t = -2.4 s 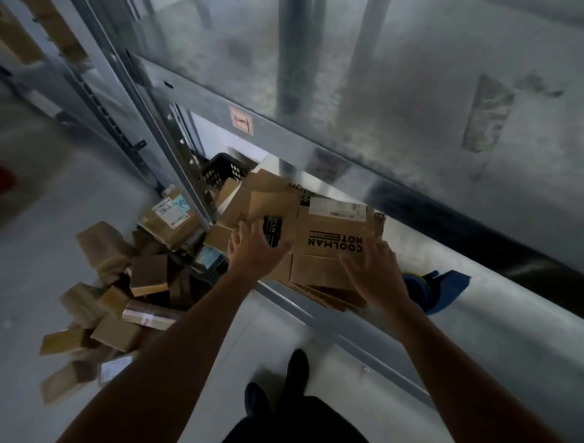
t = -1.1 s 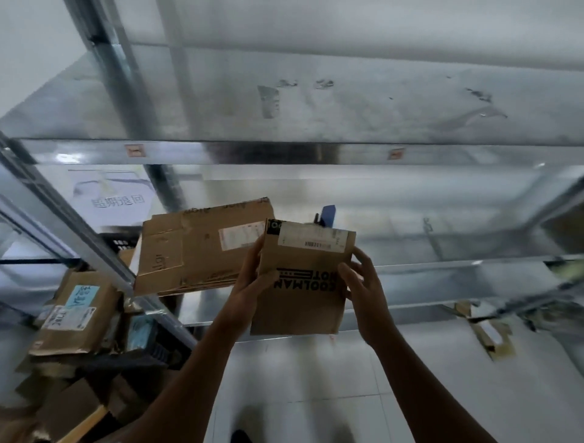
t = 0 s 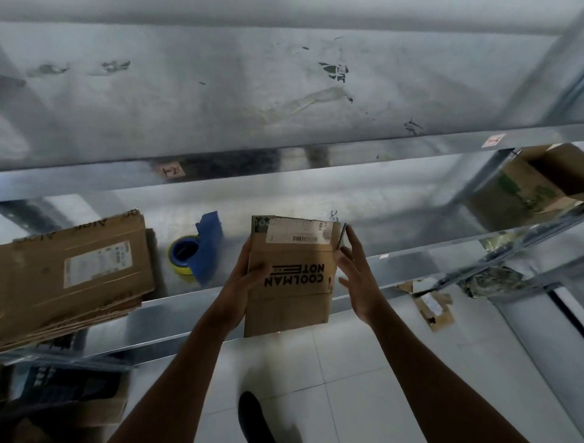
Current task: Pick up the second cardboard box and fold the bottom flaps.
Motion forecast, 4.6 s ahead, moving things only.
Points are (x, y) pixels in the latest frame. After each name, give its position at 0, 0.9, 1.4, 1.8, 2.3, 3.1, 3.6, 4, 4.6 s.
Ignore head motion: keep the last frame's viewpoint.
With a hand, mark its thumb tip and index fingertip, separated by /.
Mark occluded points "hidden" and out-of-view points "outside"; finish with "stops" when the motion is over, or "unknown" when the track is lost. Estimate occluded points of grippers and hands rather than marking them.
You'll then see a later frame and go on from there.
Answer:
small COOLMAN cardboard box: (292, 274) (324, 250) (327, 249) (324, 252) (319, 252) (312, 256) (301, 235) stops
left hand: (273, 268)/(270, 246) (297, 229)/(295, 226) (300, 235)/(292, 232) (298, 243)/(282, 223) (290, 245)/(266, 219) (286, 241)/(279, 234) (283, 226)/(273, 219) stops
right hand: (331, 250)/(341, 224) (340, 237)/(338, 222) (351, 229)/(342, 222) (348, 237)/(354, 203) (342, 236)/(352, 200) (332, 228)/(332, 222) (322, 216)/(321, 212) (318, 222)/(313, 214) (319, 222)/(317, 205)

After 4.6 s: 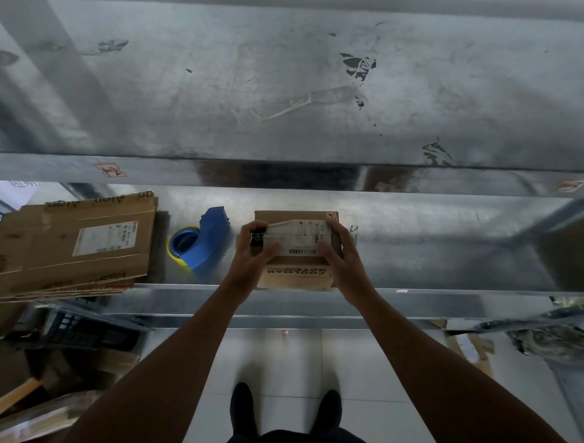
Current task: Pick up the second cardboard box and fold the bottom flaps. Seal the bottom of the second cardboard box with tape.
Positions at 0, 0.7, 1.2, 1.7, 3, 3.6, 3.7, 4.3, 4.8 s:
small COOLMAN cardboard box: (297, 250) (292, 257) (291, 259) (285, 254) stops
blue tape dispenser: (201, 241) (201, 241) (201, 241) (201, 241) (255, 223) (262, 227) stops
left hand: (279, 242)/(268, 230) (280, 246)/(268, 234) (273, 249)/(267, 241) (263, 237)/(261, 221) (253, 236)/(252, 204) (257, 239)/(261, 206) (257, 239)/(262, 205) (256, 240)/(264, 205) (252, 244)/(264, 209)
right hand: (320, 241)/(324, 221) (315, 244)/(319, 229) (295, 255)/(299, 230) (283, 254)/(292, 220) (295, 234)/(296, 217) (297, 230)/(292, 231) (297, 230)/(292, 232) (295, 236)/(291, 234) (293, 241)/(288, 233)

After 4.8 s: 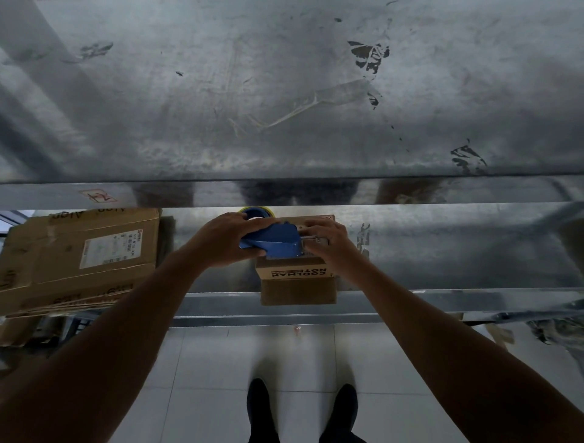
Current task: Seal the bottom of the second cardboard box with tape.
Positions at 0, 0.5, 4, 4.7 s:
blue tape dispenser: (270, 237) (272, 239) (250, 240) (266, 223)
left hand: (259, 251)/(270, 214) (262, 254)/(275, 216) (276, 226)/(283, 211) (271, 227)/(262, 205)
right hand: (302, 246)/(297, 236) (305, 236)/(301, 236) (333, 230)/(329, 218) (342, 230)/(342, 240)

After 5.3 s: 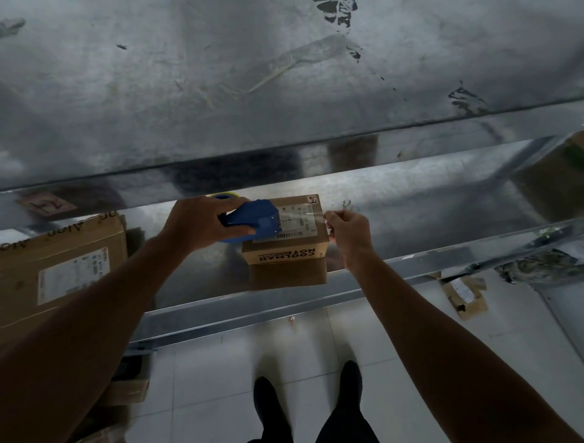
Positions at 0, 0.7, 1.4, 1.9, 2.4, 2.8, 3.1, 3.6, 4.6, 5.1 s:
small COOLMAN cardboard box: (287, 241) (287, 241) (285, 242) (282, 244) (279, 245) (280, 246) (281, 245) (276, 249) stops
blue tape dispenser: (246, 219) (247, 220) (249, 222) (238, 219) (181, 222) (191, 248) (192, 245) (194, 247) (182, 249) (153, 254)
left hand: (250, 222)/(245, 195) (253, 227)/(244, 194) (257, 226)/(246, 195) (246, 214)/(236, 187) (204, 215)/(182, 215) (210, 231)/(192, 237) (214, 232)/(191, 235) (222, 228)/(189, 226) (201, 228)/(179, 238) (168, 237)/(165, 240)
right hand: (328, 214)/(323, 218) (328, 212)/(322, 220) (323, 209)/(325, 201) (290, 225)/(297, 195) (290, 229)/(288, 199) (290, 231)/(283, 205) (281, 240)/(257, 215) (255, 260)/(247, 227) (246, 260)/(243, 227) (247, 260)/(242, 226)

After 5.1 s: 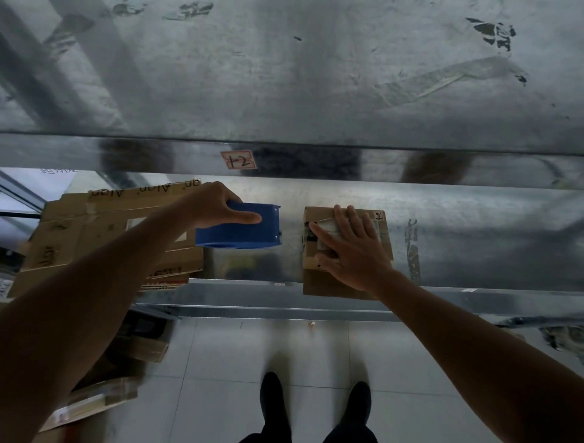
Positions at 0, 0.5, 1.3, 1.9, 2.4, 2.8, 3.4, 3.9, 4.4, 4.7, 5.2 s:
small COOLMAN cardboard box: (345, 249) (345, 249) (347, 248) (366, 250) (371, 250) (346, 228) (351, 228) stops
blue tape dispenser: (239, 227) (271, 230) (244, 221) (263, 229) (278, 224) (277, 225) (302, 234) (288, 234) (243, 238) (236, 235) (246, 241)
left hand: (262, 214)/(247, 216) (295, 226)/(266, 208) (269, 215)/(236, 209) (286, 223)/(257, 215) (296, 220)/(270, 211) (281, 230)/(271, 207) (305, 244)/(298, 212) (301, 234)/(287, 208) (266, 234)/(251, 219) (260, 229)/(244, 218) (271, 237)/(252, 224)
right hand: (317, 253)/(315, 220) (317, 252)/(315, 220) (300, 229)/(316, 199) (321, 250)/(336, 211) (337, 267)/(366, 224) (333, 257)/(327, 216) (334, 225)/(330, 221) (384, 232)/(379, 239) (383, 250)/(381, 254) (379, 247)/(375, 247) (378, 252)/(376, 254)

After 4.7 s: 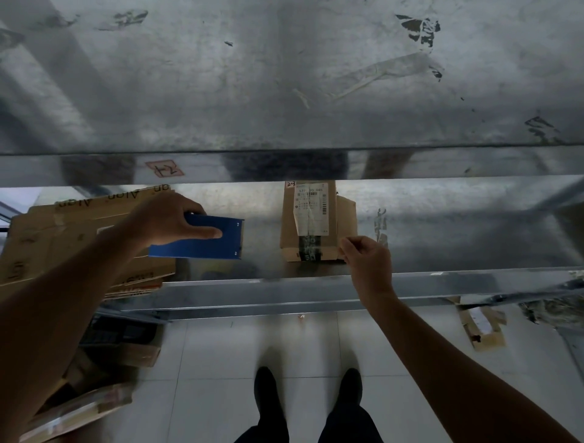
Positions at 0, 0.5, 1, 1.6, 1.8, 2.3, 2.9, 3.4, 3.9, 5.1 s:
blue tape dispenser: (198, 237) (212, 243) (211, 243) (215, 242) (210, 240) (236, 242) (246, 231) (223, 229) (232, 227) (258, 221)
left hand: (218, 231)/(209, 220) (233, 237)/(219, 226) (234, 236)/(217, 226) (235, 234)/(220, 224) (230, 232)/(216, 222) (258, 235)/(227, 229) (269, 224)/(250, 220) (244, 221)/(214, 214) (253, 219)/(221, 215) (276, 216)/(244, 210)
right hand: (343, 239)/(341, 240) (344, 244)/(343, 246) (338, 248)/(336, 253) (302, 244)/(299, 219) (303, 245)/(298, 222) (284, 243)/(284, 219) (280, 243)/(289, 217) (279, 241)/(298, 207) (285, 256)/(296, 211) (329, 247)/(342, 244)

